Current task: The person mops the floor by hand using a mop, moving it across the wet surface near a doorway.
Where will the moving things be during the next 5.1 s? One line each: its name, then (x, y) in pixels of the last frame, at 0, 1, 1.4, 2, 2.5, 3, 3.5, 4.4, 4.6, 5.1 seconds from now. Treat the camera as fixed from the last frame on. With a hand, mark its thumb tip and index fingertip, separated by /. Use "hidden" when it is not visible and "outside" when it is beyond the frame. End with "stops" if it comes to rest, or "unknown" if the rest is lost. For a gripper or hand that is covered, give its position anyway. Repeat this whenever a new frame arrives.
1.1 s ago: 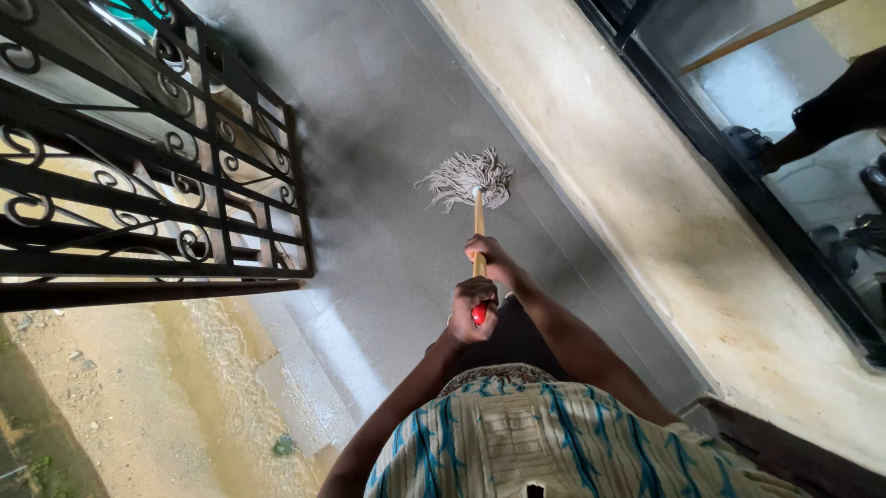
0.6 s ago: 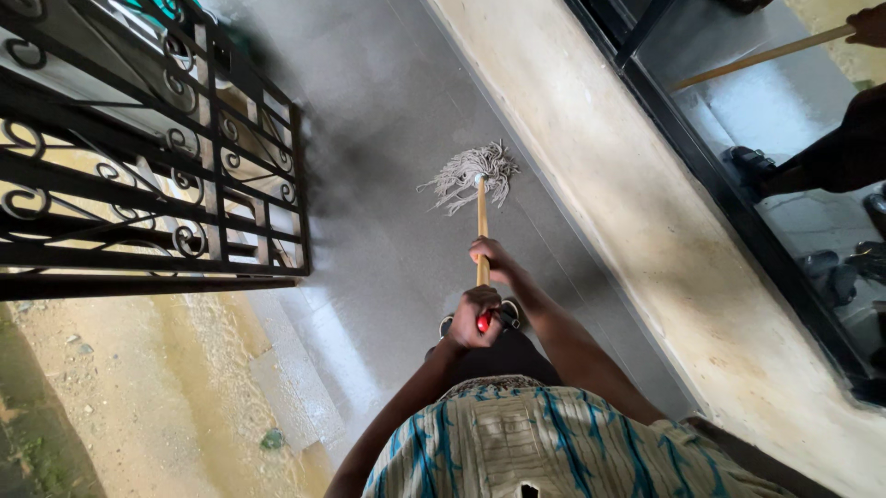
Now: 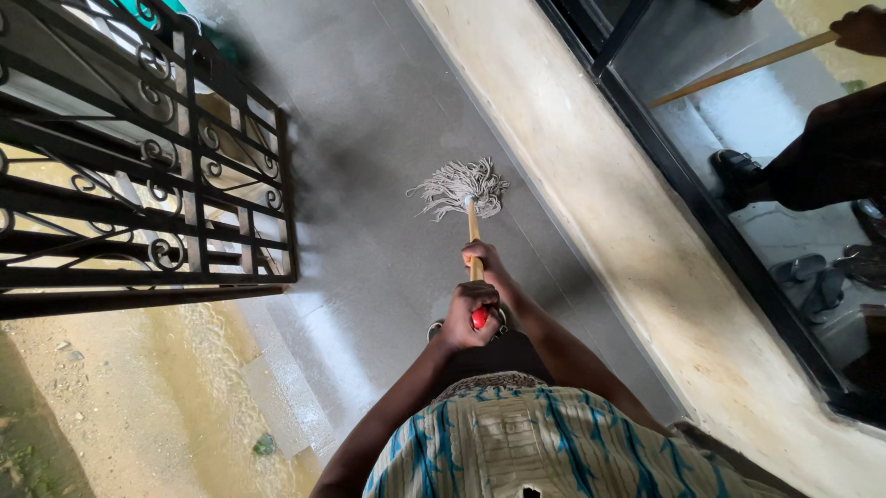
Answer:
string mop with wooden handle: (473, 228) (467, 222) (460, 235) (449, 233) (448, 244) (462, 249) (469, 244) (463, 258) (459, 254) (455, 250)
left hand: (492, 316)/(485, 311) (476, 323)/(470, 318) (455, 329)/(449, 325) (429, 327)/(425, 327) (438, 355)/(431, 350) (464, 347)/(460, 342) (463, 336)/(456, 336) (455, 355)/(453, 349) (448, 353)/(444, 346) (440, 361)/(442, 356)
right hand: (465, 266)/(472, 263) (455, 267)/(464, 263) (445, 273)/(454, 270) (432, 272)/(439, 270) (436, 290)/(443, 284) (451, 283)/(453, 277) (453, 282)/(460, 279) (449, 291)/(458, 289) (446, 290)/(454, 288) (442, 294)/(450, 288)

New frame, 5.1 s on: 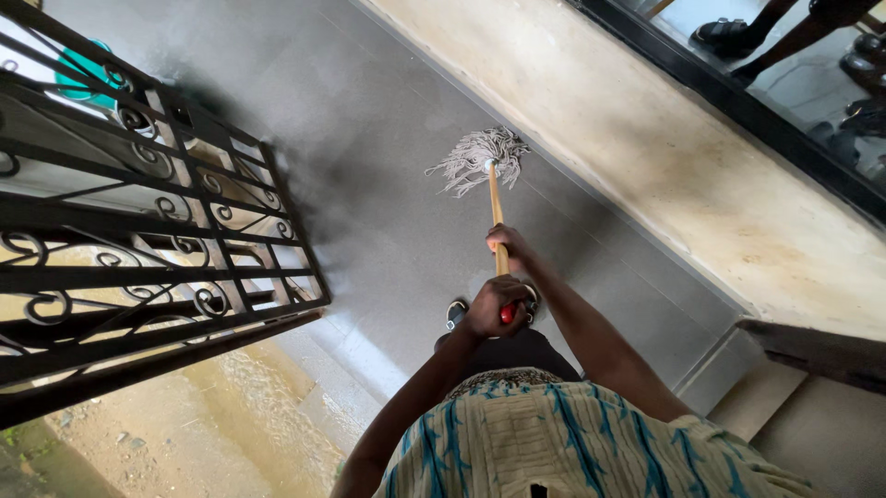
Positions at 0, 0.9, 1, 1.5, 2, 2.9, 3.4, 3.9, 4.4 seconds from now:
string mop with wooden handle: (497, 206) (493, 219) (498, 216) (514, 223) (523, 222) (510, 209) (507, 227) (494, 223) (502, 225)
left hand: (523, 309)/(522, 305) (505, 303)/(500, 303) (516, 300)/(512, 300) (531, 322)/(532, 319) (530, 311)/(527, 309) (516, 297)/(513, 298) (515, 319)/(508, 316) (474, 320)/(469, 317) (492, 323)/(485, 320)
right hand: (491, 257)/(498, 249) (482, 260)/(490, 254) (489, 258)/(496, 251) (494, 271)/(508, 263) (501, 264)/(509, 260) (493, 254)/(501, 247) (493, 265)/(501, 261) (472, 264)/(478, 262) (482, 265)/(489, 261)

